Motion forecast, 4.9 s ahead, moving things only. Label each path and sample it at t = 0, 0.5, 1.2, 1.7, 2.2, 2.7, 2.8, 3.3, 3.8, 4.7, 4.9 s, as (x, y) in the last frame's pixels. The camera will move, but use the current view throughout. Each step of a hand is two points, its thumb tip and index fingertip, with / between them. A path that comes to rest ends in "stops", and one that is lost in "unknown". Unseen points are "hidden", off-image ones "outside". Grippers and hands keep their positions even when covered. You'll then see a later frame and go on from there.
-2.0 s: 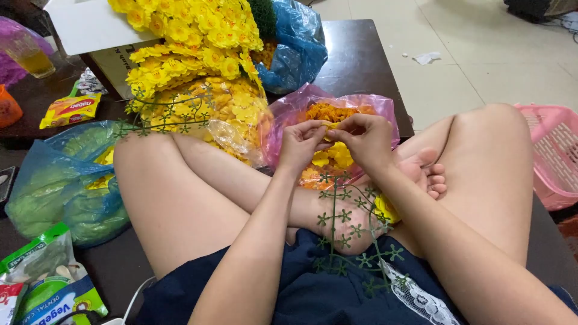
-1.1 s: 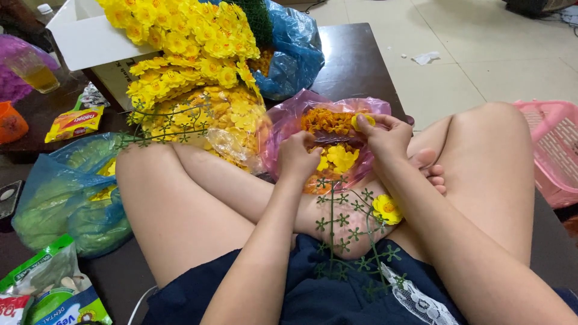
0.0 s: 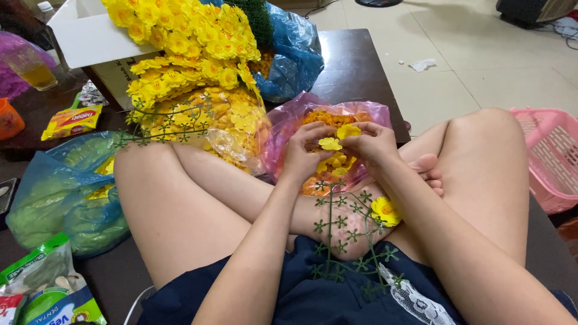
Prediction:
green plastic flower sprig: (354, 235) (354, 235) (354, 235) (354, 235) (354, 235) (354, 235) (355, 239) (324, 203) (325, 202) (328, 206) (328, 206)
yellow fabric flower: (349, 132) (327, 138) (324, 140) (326, 135) (332, 138) (357, 122) (357, 123) (346, 123) (318, 156) (323, 158) (324, 158)
yellow fabric petal layer: (330, 144) (313, 136) hidden hidden hidden hidden hidden hidden hidden hidden hidden
left hand: (334, 152)/(332, 126) (313, 134)/(307, 136) (321, 129)/(320, 131) (322, 131)/(322, 128) (317, 131)/(321, 131) (365, 188)/(358, 188) (370, 197)/(362, 193) (317, 159)/(310, 156) (317, 158)/(319, 150) (318, 162)/(315, 153) (317, 164)/(319, 155)
right hand: (337, 143)/(350, 127) (320, 144)/(324, 132) (321, 145)/(325, 134) (323, 143)/(332, 132) (318, 139)/(327, 131) (353, 115)/(357, 119) (352, 115)/(356, 119) (338, 122)/(345, 117) (318, 159)/(321, 150) (321, 160)/(326, 153) (322, 160)/(326, 153)

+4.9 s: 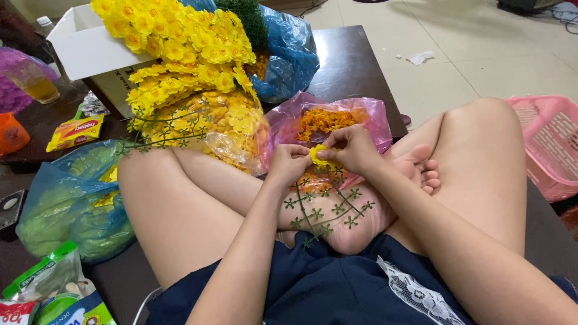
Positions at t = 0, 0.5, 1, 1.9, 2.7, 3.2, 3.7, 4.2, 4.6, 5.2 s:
green plastic flower sprig: (327, 201) (325, 204) (327, 197) (213, 131) (207, 138) (221, 140) stops
yellow fabric flower: (320, 154) (319, 158) (329, 135) hidden hidden hidden hidden hidden hidden hidden
left hand: (313, 160)/(315, 152) (312, 162)/(317, 157) (303, 132)/(300, 136) (224, 149)/(195, 136) (217, 152)/(184, 142) (241, 148)/(238, 135) (321, 171)/(320, 161) (324, 164)/(325, 159) (329, 171)/(328, 167) (320, 153)/(312, 141)
right hand: (318, 156)/(322, 149) (318, 161)/(321, 153) (324, 133)/(333, 129) (325, 139)/(322, 137) (314, 136)/(315, 125) (329, 122)/(328, 117) (343, 126)/(348, 118) (343, 123)/(347, 122) (340, 129)/(339, 126) (336, 130)/(338, 125)

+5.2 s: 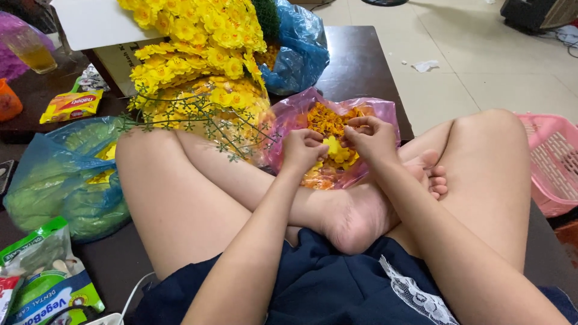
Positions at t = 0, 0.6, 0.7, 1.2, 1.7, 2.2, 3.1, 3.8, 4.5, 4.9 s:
yellow fabric flower: (331, 144) (323, 136) (323, 140) (319, 136) (325, 139) (331, 139) (340, 137) (345, 133) (360, 124) (352, 131)
left hand: (328, 149)/(321, 136) (327, 151)/(323, 128) (327, 140)/(326, 131) (318, 133)/(314, 128) (323, 135)/(323, 131) (329, 138)/(331, 135) (320, 167)/(317, 158) (320, 142)/(313, 142) (297, 118)/(317, 131) (307, 145)/(301, 135)
right hand: (347, 127)/(350, 122) (345, 121)/(346, 122) (345, 121)/(346, 122) (333, 129)/(336, 129) (326, 137)/(329, 135) (329, 141)/(336, 139) (334, 136)/(330, 134) (335, 140)/(338, 130) (347, 123)/(355, 122) (337, 151)/(348, 125)

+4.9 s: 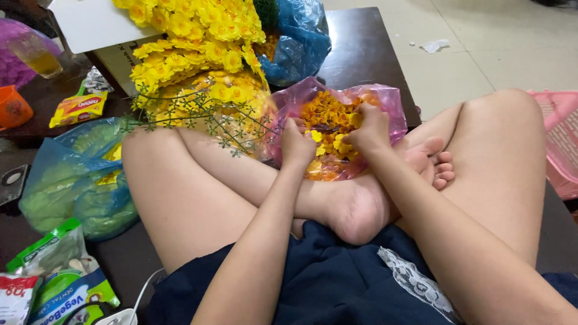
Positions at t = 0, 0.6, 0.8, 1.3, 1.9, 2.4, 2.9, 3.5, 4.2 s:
yellow fabric flower: (356, 118) (353, 119) (349, 118) (339, 126) (353, 119) (336, 120) (320, 134) (322, 133) (351, 117)
yellow fabric petal layer: (315, 136) (317, 134) (317, 133) (319, 131) (327, 131) (312, 133) hidden hidden hidden
left hand: (310, 135)/(303, 125) (321, 161)/(317, 151) (316, 153)/(314, 143) (325, 135)/(310, 128) (323, 120)/(315, 121) (306, 127)/(302, 127) (312, 130)/(312, 126) (316, 137)/(323, 124) (312, 147)/(318, 140)
right hand: (341, 139)/(352, 112) (347, 128)/(349, 113) (334, 126)/(341, 110) (326, 136)/(335, 125) (332, 123)/(347, 117) (328, 120)/(326, 115) (320, 139)/(322, 133) (320, 136)/(327, 130) (349, 112)/(350, 110)

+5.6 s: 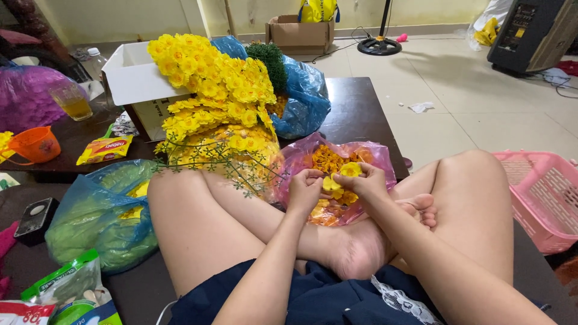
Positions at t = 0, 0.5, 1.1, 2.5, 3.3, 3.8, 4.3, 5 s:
green plastic flower sprig: (243, 165) (243, 165) (243, 165) (243, 165) (243, 165) (243, 165) (239, 164) (277, 172)
yellow fabric flower: (351, 170) (345, 166) (326, 177) (328, 178) (334, 183) (333, 163) (346, 146) (314, 158)
yellow fabric petal layer: (331, 182) (313, 171) (319, 173) hidden hidden hidden hidden hidden
left hand: (322, 179)/(323, 171) (310, 172)/(304, 167) (321, 169)/(320, 168) (319, 177)/(319, 167) (319, 191)/(320, 190) (267, 142)/(239, 136) (275, 149)/(255, 158) (312, 163)/(310, 162)
right hand: (332, 177)/(345, 166) (341, 162)/(340, 163) (325, 182)/(327, 172) (320, 180)/(331, 172) (329, 186)/(333, 180) (330, 167)/(332, 165) (340, 148)/(345, 145) (310, 156)/(313, 154)

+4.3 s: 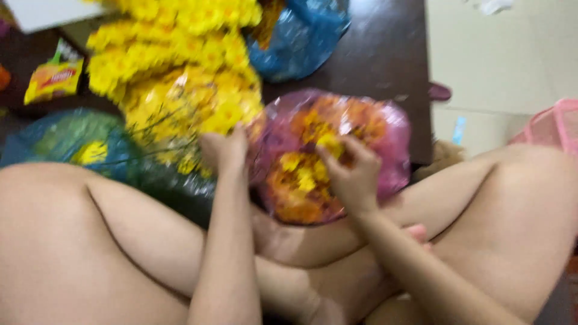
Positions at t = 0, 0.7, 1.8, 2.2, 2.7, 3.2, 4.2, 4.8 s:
green plastic flower sprig: (191, 143) (239, 158) (262, 167) (271, 169) (270, 179) (246, 182) (257, 191) (263, 195)
yellow fabric flower: (329, 144) (277, 165) (319, 190) (336, 194) (333, 203) (310, 202) (318, 205) (323, 211)
left hand: (240, 123)/(215, 131) (285, 154)/(283, 150) (307, 187)/(312, 176) (320, 194)/(325, 180) (314, 211)/(320, 190) (293, 208)/(303, 197) (303, 220)/(307, 217) (307, 222)/(315, 217)
right hand: (320, 147)/(328, 142) (272, 164)/(279, 155) (316, 186)/(324, 184) (336, 193)/(345, 188) (333, 203)/(342, 200) (307, 199)/(318, 199) (315, 198)/(325, 202) (318, 207)/(328, 208)

